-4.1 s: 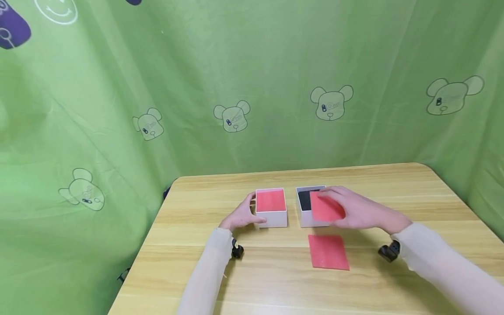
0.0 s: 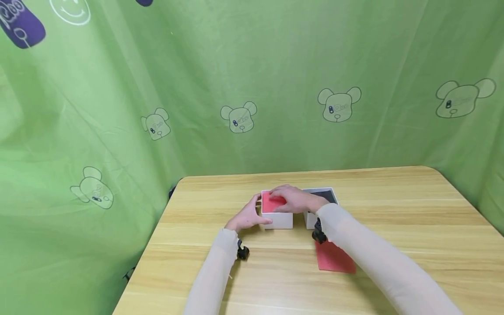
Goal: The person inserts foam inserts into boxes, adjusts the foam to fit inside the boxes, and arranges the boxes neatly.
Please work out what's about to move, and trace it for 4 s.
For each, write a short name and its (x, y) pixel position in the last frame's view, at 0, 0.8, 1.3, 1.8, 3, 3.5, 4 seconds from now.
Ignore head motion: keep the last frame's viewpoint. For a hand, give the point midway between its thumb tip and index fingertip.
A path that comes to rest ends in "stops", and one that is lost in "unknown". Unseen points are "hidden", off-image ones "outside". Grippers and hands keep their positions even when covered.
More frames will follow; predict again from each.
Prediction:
right hand: (283, 204) (296, 203) (296, 204) (295, 205) (303, 204) (325, 210) (339, 242)

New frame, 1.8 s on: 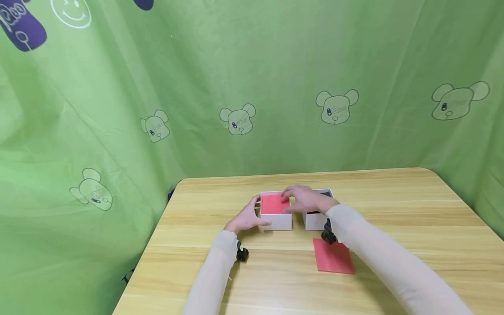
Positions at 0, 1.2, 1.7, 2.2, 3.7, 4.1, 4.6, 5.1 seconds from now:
red foam square: (334, 255) (334, 255) (334, 255) (334, 255) (327, 250) (320, 243) (307, 218) (286, 205)
right hand: (294, 206) (302, 205) (324, 210) (338, 243) (334, 247) (327, 240) (314, 218) (294, 205)

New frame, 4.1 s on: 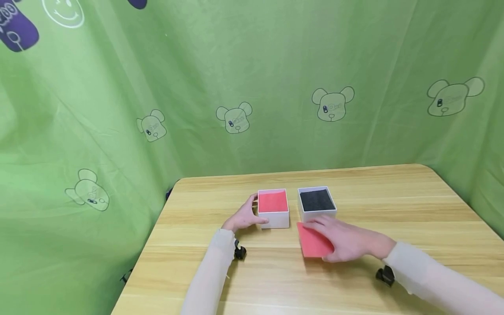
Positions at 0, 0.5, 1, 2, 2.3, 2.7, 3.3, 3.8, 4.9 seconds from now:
red foam square: (317, 241) (304, 216) (283, 204) (273, 200) stops
right hand: (324, 237) (311, 215) (291, 203) (280, 199) (279, 200) (278, 199) (277, 200) (276, 201) (281, 202)

